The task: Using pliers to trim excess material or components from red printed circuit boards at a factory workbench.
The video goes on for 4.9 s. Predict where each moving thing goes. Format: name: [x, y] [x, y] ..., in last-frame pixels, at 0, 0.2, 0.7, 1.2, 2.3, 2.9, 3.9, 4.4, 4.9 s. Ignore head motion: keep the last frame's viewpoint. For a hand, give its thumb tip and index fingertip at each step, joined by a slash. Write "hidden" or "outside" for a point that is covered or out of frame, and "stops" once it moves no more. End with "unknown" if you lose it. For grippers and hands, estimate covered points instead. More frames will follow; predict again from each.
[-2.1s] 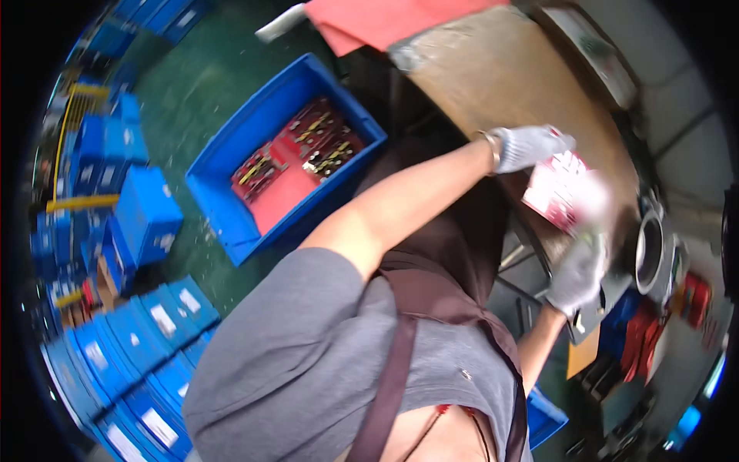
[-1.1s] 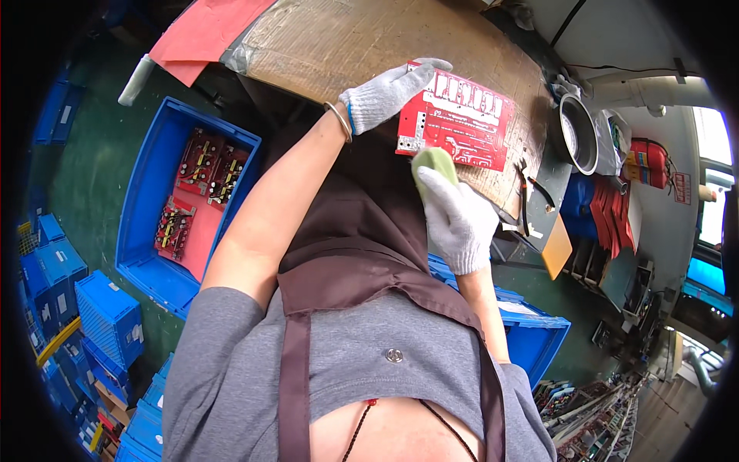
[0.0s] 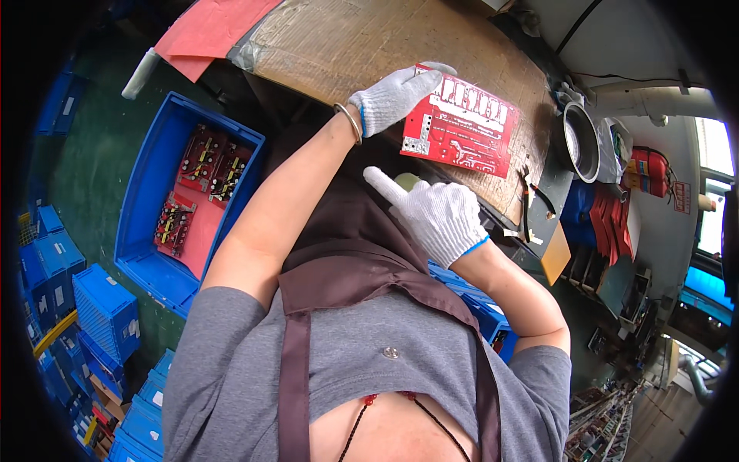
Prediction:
red circuit board: [461, 124] [460, 122] [459, 121] [460, 124] [207, 153] [174, 231] [200, 240] [196, 238] [203, 237]
green scrub brush: [408, 185] [428, 187] [439, 179] [437, 174] [491, 127] [425, 132] stops
left hand: [436, 78]/[451, 79] [436, 77]/[450, 78] [436, 76]/[450, 78] [434, 77]/[450, 78] [162, 157]/[193, 126] [187, 217]/[173, 238] [210, 231]/[211, 228] [205, 237]/[207, 233] [213, 250]/[210, 238]
right hand: [401, 205]/[374, 167] [415, 209]/[395, 163] [429, 202]/[410, 156] [432, 194]/[411, 153] [510, 123]/[528, 103] [426, 122]/[441, 94] [431, 129]/[443, 104] [429, 135]/[440, 110] [425, 136]/[436, 109]

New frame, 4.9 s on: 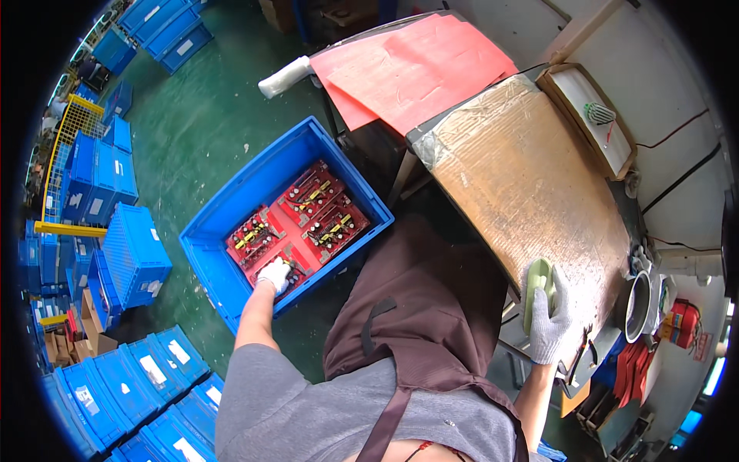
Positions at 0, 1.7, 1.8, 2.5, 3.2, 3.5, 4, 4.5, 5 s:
green scrub brush: [537, 291] [563, 329] [560, 325] [553, 320] [559, 327] [560, 322] [577, 315] [612, 308] [610, 316]
pink foam sheet: [413, 69] [413, 69] [413, 69] [431, 64] [452, 62] [339, 143] [288, 240] [300, 224] [300, 224]
left hand: [279, 285]/[280, 272] [369, 126]/[377, 123] [367, 103]/[374, 111] [380, 107]/[380, 113] [365, 77]/[355, 87] [254, 184]/[251, 186] [223, 269]/[221, 269] [264, 181]/[256, 179] [403, 118]/[390, 103]
right hand: [536, 291]/[551, 270] [558, 333]/[581, 321] [557, 332]/[579, 319] [558, 322]/[579, 306] [559, 329]/[579, 313] [563, 324]/[581, 309] [578, 319]/[597, 302] [599, 318]/[608, 309] outside

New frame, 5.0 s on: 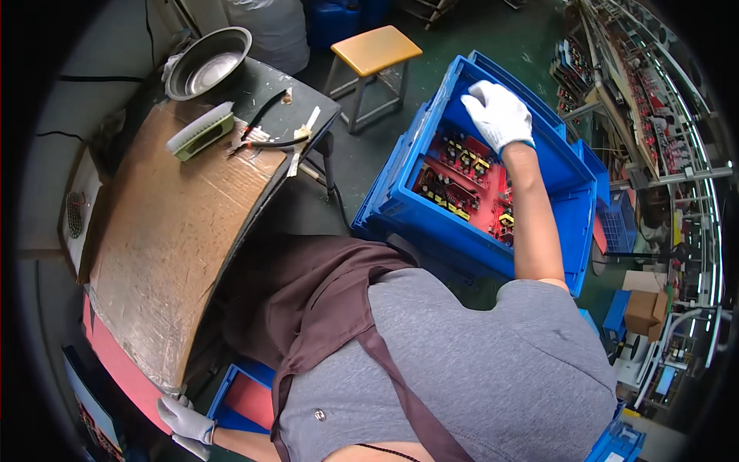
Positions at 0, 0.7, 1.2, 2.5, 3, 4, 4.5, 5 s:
red circuit board: hidden hidden hidden [126, 271] [133, 253] [148, 263] [147, 271] [147, 269]
black and orange cutting pliers: [256, 132] [256, 132] hidden [261, 128] [231, 132] [223, 163] [332, 109] [330, 148]
left hand: [160, 397]/[157, 397] [166, 388]/[162, 386] [175, 290]/[142, 282] [95, 275]/[89, 274] [98, 239]/[105, 259] [121, 243]/[104, 254] [115, 253]/[107, 256] [122, 241]/[104, 251]
right hand: [455, 104]/[462, 99] [324, 77]/[327, 84] [218, 65]/[191, 51] [276, 146]/[253, 97] [244, 149]/[232, 130] [239, 189]/[235, 181] [339, 124]/[332, 104] [346, 162]/[332, 138]

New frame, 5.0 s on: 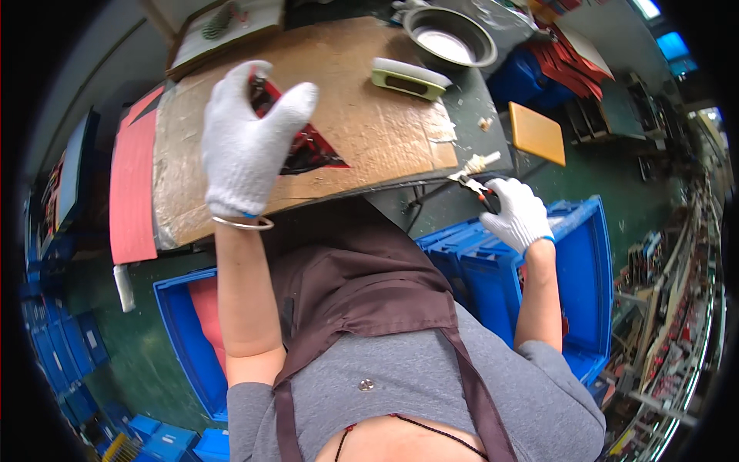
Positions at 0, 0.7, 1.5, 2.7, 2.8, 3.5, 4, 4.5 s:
red circuit board: [297, 134] [332, 117] [328, 117] [306, 163] [289, 164] [298, 164] [298, 166] [291, 170]
black and orange cutting pliers: [482, 192] [383, 95] [375, 107] [354, 138] [366, 137] [490, 195] [492, 185] [514, 174]
small scrap of masking tape: hidden hidden hidden [305, 102] [332, 100] [480, 170] hidden hidden
left hand: [311, 90]/[264, 73] [369, 117]/[287, 72] [372, 116]/[278, 76] [326, 147]/[275, 98] [308, 146]/[264, 104] [305, 134]/[268, 89] [308, 136]/[269, 92] [314, 168]/[270, 105]
right hand: [489, 214]/[493, 188] [405, 121]/[393, 60] [375, 135]/[363, 99] [356, 158]/[345, 172] [369, 155]/[347, 163] [491, 208]/[498, 194] [496, 203]/[501, 180] [510, 188]/[514, 171]

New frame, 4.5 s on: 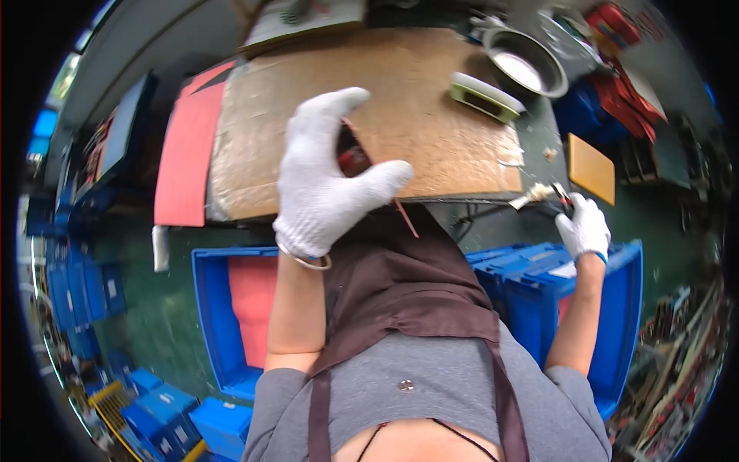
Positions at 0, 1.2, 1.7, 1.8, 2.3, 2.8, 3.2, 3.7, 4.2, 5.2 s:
red circuit board: [367, 171] [356, 223] [355, 221] [347, 222] [304, 204] [372, 157] [375, 162] stops
black and orange cutting pliers: [565, 201] [414, 272] [425, 248] [454, 228] [548, 213] [552, 210] [487, 178] [403, 158] [402, 153] [391, 136]
left hand: [390, 172]/[351, 103] [418, 282]/[346, 219] [408, 280]/[329, 210] [375, 278]/[295, 206] [223, 214]/[247, 192] [293, 145]/[320, 128] [295, 148]/[323, 128] stops
right hand: [559, 215]/[565, 198] [432, 297]/[419, 254] [436, 274]/[425, 251] [460, 256]/[454, 231] [549, 229]/[555, 211] [545, 228]/[554, 204] [490, 200]/[485, 165] [420, 176]/[403, 146] [425, 168]/[401, 138] [415, 124]/[386, 120]

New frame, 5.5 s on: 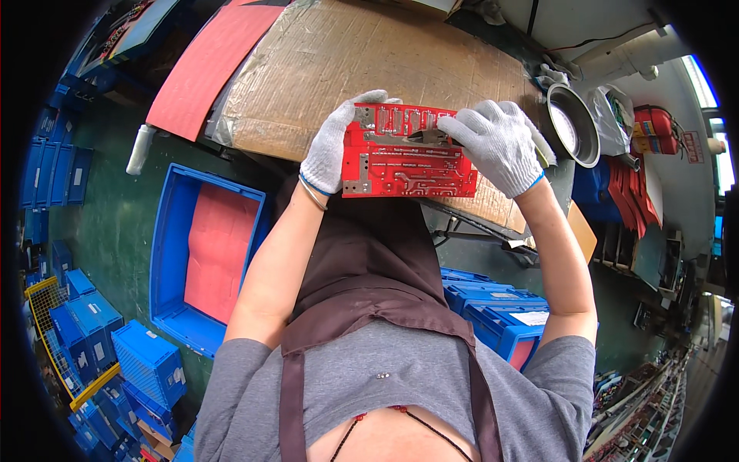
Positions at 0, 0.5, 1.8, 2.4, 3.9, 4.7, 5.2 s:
black and orange cutting pliers: [439, 137] [436, 134] [541, 262] [533, 231] [465, 163] stops
right hand: [460, 139]/[441, 123] [461, 137]/[439, 118] [543, 278]/[548, 261] [529, 243]/[540, 219] [471, 184]/[473, 154] [473, 184]/[472, 151] [468, 188]/[468, 157]

